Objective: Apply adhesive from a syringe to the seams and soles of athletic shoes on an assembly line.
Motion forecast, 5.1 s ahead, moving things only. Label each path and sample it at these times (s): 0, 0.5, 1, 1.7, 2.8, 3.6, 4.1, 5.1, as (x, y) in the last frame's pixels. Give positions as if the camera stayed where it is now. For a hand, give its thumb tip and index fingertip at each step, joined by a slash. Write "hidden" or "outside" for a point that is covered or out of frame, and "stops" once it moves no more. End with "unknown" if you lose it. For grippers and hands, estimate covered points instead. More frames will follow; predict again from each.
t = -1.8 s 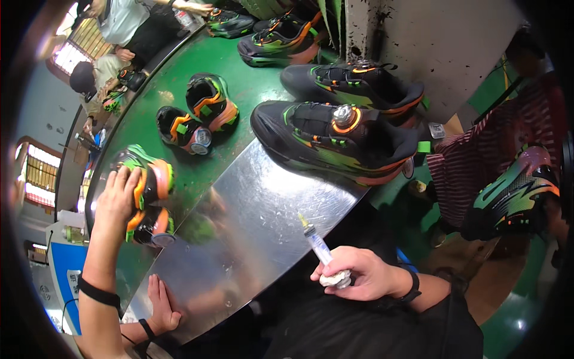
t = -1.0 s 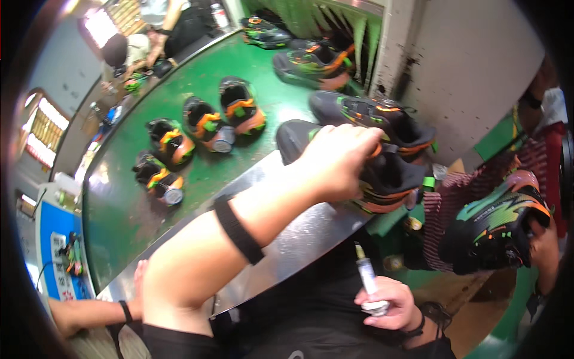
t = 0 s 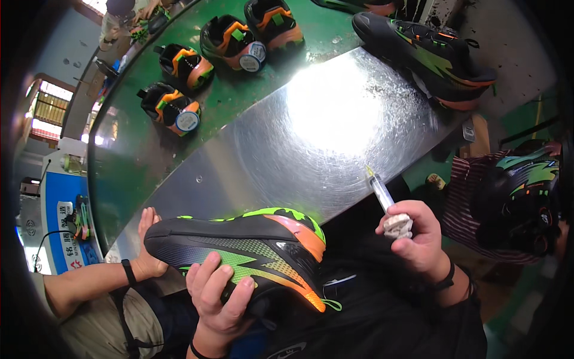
glue syringe: (384, 197) (364, 277) (345, 278) (346, 291) (313, 251) (302, 263) (349, 239) (374, 232)
black, green and orange sneaker with round tag: (240, 255) (242, 256) (240, 256) (240, 257) (229, 238) (225, 239) (155, 212) (138, 150)
left hand: (255, 293)/(245, 282) (250, 299)/(241, 287) (251, 298)/(242, 285) (243, 295)/(222, 281) (226, 289)/(186, 233) (227, 284)/(184, 228) (157, 251)/(122, 205) (393, 58)/(443, 9)
right hand: (387, 251)/(389, 210) (417, 333)/(384, 301) (394, 330)/(361, 299) (383, 343)/(361, 315) (346, 298)/(330, 274) (328, 311)/(319, 291) (361, 297)/(359, 268) (371, 279)/(377, 259)

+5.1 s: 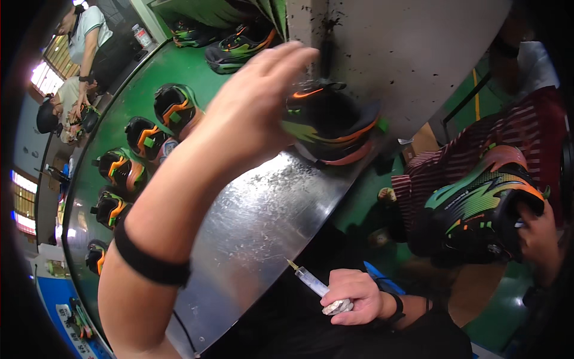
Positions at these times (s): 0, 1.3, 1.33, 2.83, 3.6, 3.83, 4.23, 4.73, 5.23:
glue syringe: (314, 284) (290, 285) (290, 286) (247, 352) (228, 338) (220, 335) (219, 339) (220, 344) (221, 352)
black, green and orange sneaker: (330, 121) (199, 340) (200, 340) (204, 351) (187, 337) (182, 335) (177, 337) (174, 336) (171, 336)
left hand: (277, 130)/(306, 58) outside/(192, 352) outside/(194, 352) outside outside/(158, 333) outside/(153, 328) outside/(150, 330) (181, 357)/(149, 327) (179, 356)/(148, 328)
right hand: (328, 320)/(324, 305) (314, 325)/(298, 300) (315, 323)/(299, 297) outside outside/(238, 358) outside/(230, 353) outside/(230, 357) outside outside

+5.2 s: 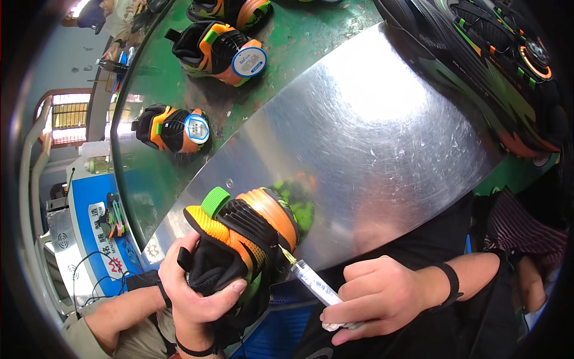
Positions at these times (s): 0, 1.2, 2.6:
glue syringe: (317, 285) (424, 247) (409, 274)
black, green and orange sneaker: (238, 250) (159, 89) (159, 89)
left hand: (240, 282)/(204, 234) (132, 133)/(121, 100) (298, 220)/(314, 210)
right hand: (339, 336)/(332, 319) (411, 313)/(413, 290) (404, 303)/(411, 302)

